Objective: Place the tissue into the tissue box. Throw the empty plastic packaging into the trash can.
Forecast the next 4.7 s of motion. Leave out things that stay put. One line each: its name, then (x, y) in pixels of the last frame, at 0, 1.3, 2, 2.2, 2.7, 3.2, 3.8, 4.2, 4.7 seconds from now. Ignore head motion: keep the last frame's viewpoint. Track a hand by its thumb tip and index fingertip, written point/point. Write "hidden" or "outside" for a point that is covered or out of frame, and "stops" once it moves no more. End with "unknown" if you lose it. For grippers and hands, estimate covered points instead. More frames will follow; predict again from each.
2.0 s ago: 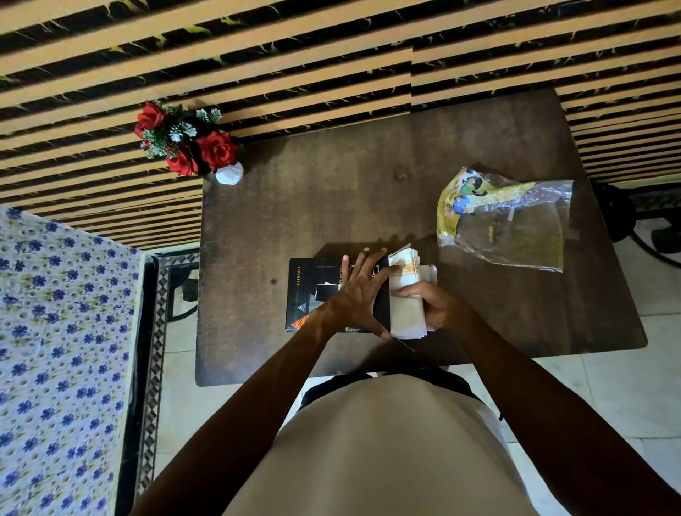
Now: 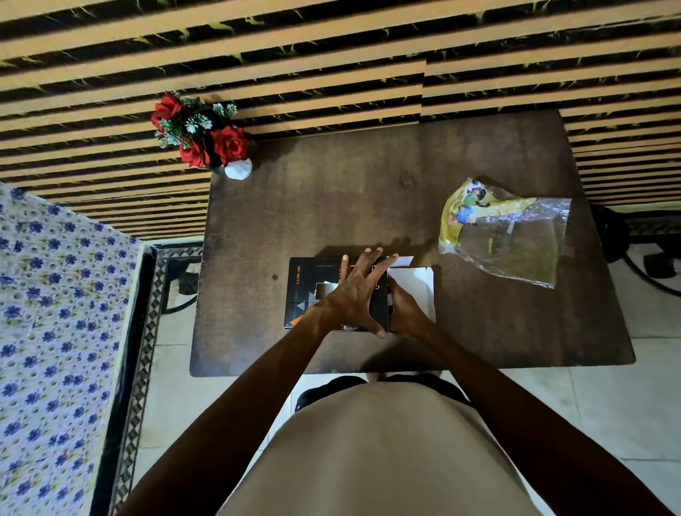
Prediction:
black and orange tissue box: (335, 293) (335, 291) (338, 293) (338, 293) (340, 290) (333, 293) (355, 222) (364, 143) (360, 134)
left hand: (388, 336)/(395, 257) (379, 337)/(367, 260) (400, 327)/(404, 268) (400, 327)/(400, 269) (373, 323)/(347, 247) (351, 326)/(311, 260) (332, 257)/(313, 221) (331, 165)/(323, 143) (324, 158)/(317, 138)
right hand: (377, 277)/(373, 278) (404, 277)/(377, 303) (438, 311)/(440, 314) (422, 303)/(425, 307) (386, 300)/(389, 300) (368, 302)/(374, 296) (383, 251)/(401, 231) (389, 154)/(409, 140) (377, 145)/(397, 139)

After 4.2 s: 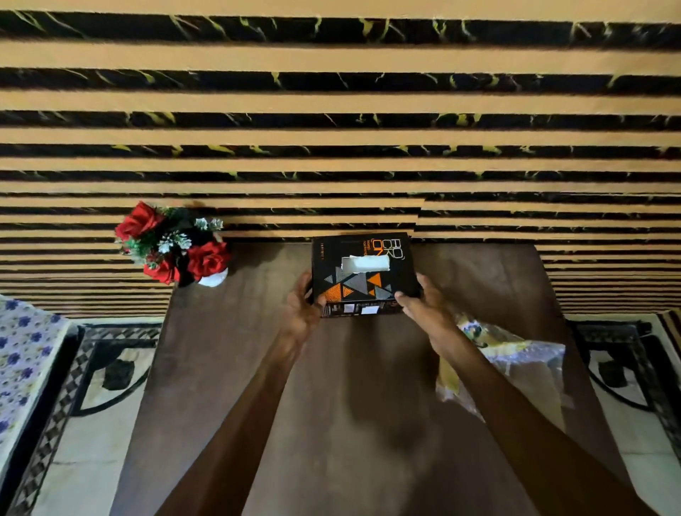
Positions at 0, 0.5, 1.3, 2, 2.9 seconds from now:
black and orange tissue box: (364, 273) (355, 255) (361, 259) (361, 259) hidden
clear and yellow plastic packaging: (509, 367) (509, 367) (552, 382) (662, 391) (572, 359)
left hand: (328, 300)/(320, 272) (315, 279)/(309, 257) (555, 408)/(547, 397) outside (583, 347)/(579, 345)
right hand: (392, 292)/(409, 273) (376, 274)/(392, 262) (599, 376)/(585, 366) outside (592, 357)/(594, 358)

